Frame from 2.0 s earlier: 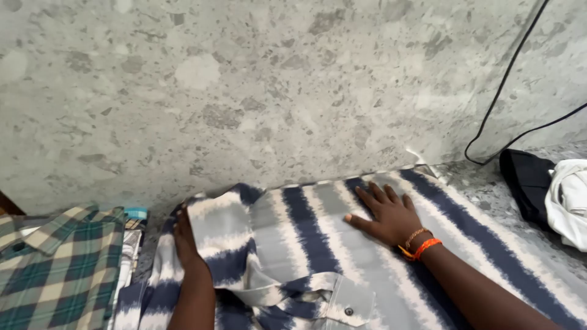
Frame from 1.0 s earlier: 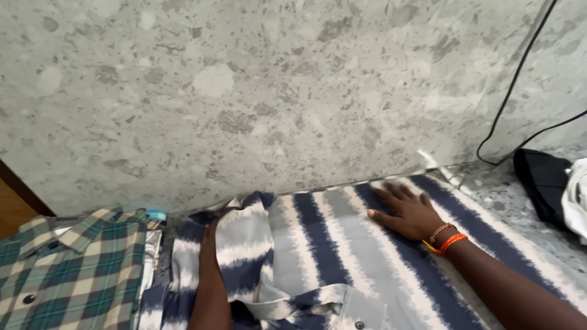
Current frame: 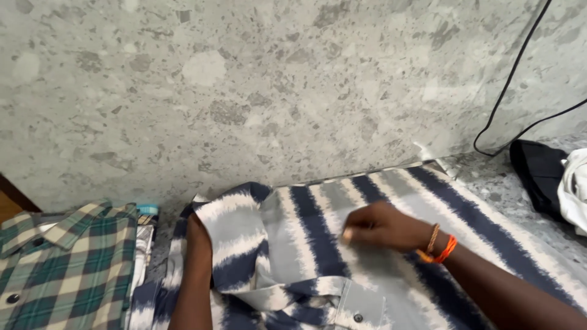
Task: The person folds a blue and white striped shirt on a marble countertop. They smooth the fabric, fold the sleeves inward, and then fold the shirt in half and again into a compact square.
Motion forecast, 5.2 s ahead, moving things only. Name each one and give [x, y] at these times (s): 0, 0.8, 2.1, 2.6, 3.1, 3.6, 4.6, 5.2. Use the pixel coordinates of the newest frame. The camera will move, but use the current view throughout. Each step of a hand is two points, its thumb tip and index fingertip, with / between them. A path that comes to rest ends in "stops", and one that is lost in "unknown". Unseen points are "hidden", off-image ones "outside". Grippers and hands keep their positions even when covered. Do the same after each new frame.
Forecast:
blue, grey and white striped shirt: [344, 259] [351, 266] [368, 312] outside outside outside outside outside
left hand: [204, 199]/[218, 193] [198, 203]/[195, 196] [162, 256]/[180, 236] [197, 309]/[202, 304] [197, 317]/[194, 322] [198, 294]/[153, 291] [188, 293]/[182, 288] [183, 295]/[178, 283]
right hand: [347, 237]/[353, 239] [364, 209]/[358, 192] [455, 221]/[447, 205] [455, 265]/[427, 238] [304, 305]/[288, 258] [296, 307]/[292, 302] [307, 300]/[284, 277] [401, 252]/[389, 239]

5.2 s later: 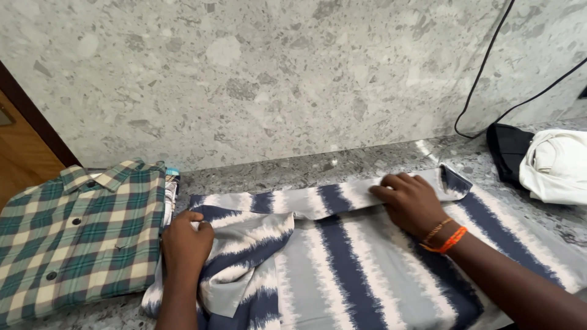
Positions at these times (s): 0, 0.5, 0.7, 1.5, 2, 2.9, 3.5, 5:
left hand: [204, 223]/[199, 216] [209, 221]/[206, 219] [212, 223]/[211, 224] [214, 228]/[210, 230] [211, 230]/[208, 234] [207, 230]/[204, 235] [205, 231]/[202, 234] [210, 227]/[187, 218]
right hand: [381, 201]/[372, 190] [459, 191]/[455, 173] [480, 173]/[480, 156] [456, 171]/[461, 168] [442, 168]/[450, 169] [459, 159]/[460, 162] [460, 159]/[465, 157] [407, 180]/[420, 152]

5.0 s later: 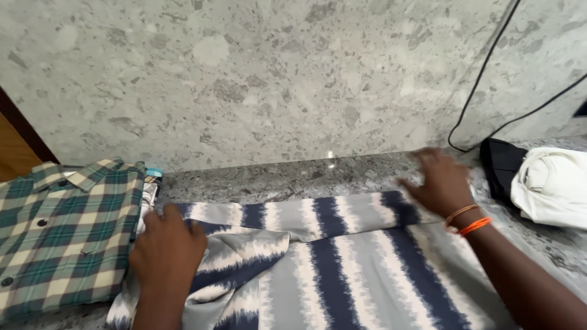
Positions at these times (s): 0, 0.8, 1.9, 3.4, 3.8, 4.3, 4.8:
blue, grey and white striped shirt: [339, 266] [332, 240] [338, 236] [338, 229] [332, 222] [325, 221] [323, 219]
left hand: [198, 225]/[175, 216] [266, 201]/[253, 175] [245, 178]/[232, 164] [235, 199]/[224, 193] [274, 222]/[269, 189] [268, 200]/[267, 197] [265, 181]/[258, 186]
right hand: [397, 186]/[410, 159] [332, 206]/[335, 176] [361, 201]/[367, 171] [393, 175]/[416, 161] [354, 193]/[346, 174] [355, 189]/[346, 171] [336, 189]/[329, 164]

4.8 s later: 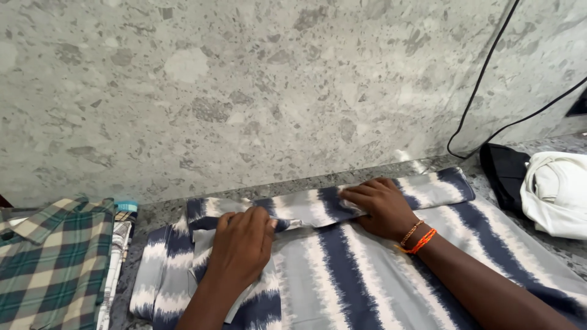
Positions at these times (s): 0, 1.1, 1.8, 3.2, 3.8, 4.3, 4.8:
blue, grey and white striped shirt: [344, 259] [349, 261] [344, 254] [336, 248] [340, 265] [344, 275] [344, 276]
left hand: [273, 221]/[263, 227] [270, 233]/[258, 221] [256, 230]/[238, 205] [255, 218]/[240, 203] [222, 230]/[216, 225] [219, 220]/[216, 227] [220, 234]/[216, 226]
right hand: [352, 218]/[342, 190] [370, 211]/[362, 191] [376, 209]/[386, 181] [374, 188]/[386, 166] outside/[278, 317] outside/[300, 319] [528, 245]/[519, 244]

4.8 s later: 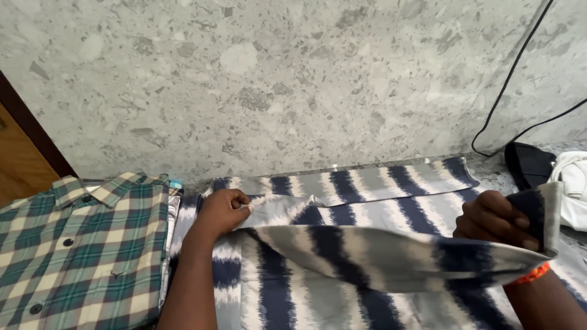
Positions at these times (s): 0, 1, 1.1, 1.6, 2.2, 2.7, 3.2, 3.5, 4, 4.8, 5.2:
blue, grey and white striped shirt: [360, 249] [350, 251] [352, 250] [349, 252] [344, 251] [348, 251] [344, 247] [343, 248] [349, 246] stops
left hand: [250, 210]/[246, 204] [264, 209]/[253, 211] [259, 199]/[247, 208] [254, 184]/[243, 196] [253, 185]/[232, 192] [256, 199]/[240, 214] [236, 197]/[238, 208] [238, 185]/[238, 200] [281, 221]/[281, 172] [295, 222]/[287, 215] [292, 231]/[281, 232]
right hand: [525, 224]/[518, 226] [450, 173]/[434, 172] [450, 170]/[433, 169] [442, 169]/[433, 175] [446, 179]/[445, 177] [442, 183]/[442, 179] [451, 165]/[445, 165] [453, 165]/[449, 165] [477, 191]/[474, 191] [451, 248]/[444, 248] [463, 179]/[438, 171]

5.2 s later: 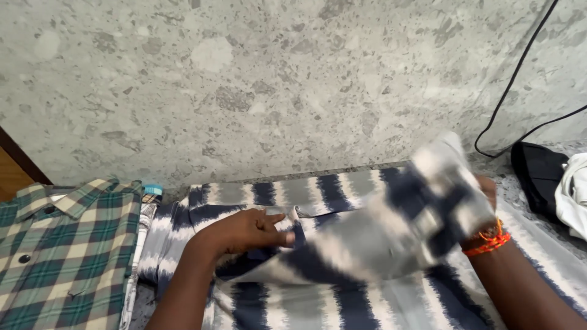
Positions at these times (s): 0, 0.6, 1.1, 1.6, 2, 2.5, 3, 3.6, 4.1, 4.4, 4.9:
blue, grey and white striped shirt: [350, 252] [340, 248] [338, 254] [338, 257] [336, 252] stops
left hand: [286, 237]/[276, 237] [246, 196]/[229, 210] [242, 187]/[226, 194] [238, 192]/[230, 198] [235, 190]/[226, 193] [280, 216]/[272, 196] [268, 205]/[261, 183] [215, 206]/[214, 194] [214, 190]/[215, 175] [218, 193]/[226, 191] [223, 200]/[224, 196]
right hand: [471, 180]/[443, 170] [441, 172]/[439, 171] [441, 179]/[449, 172] [428, 184]/[436, 183] [438, 184]/[442, 178] [447, 180]/[442, 170] [456, 174]/[453, 164] [455, 182]/[451, 172] [462, 181]/[459, 176] [461, 187]/[455, 178] [460, 186]/[458, 176]

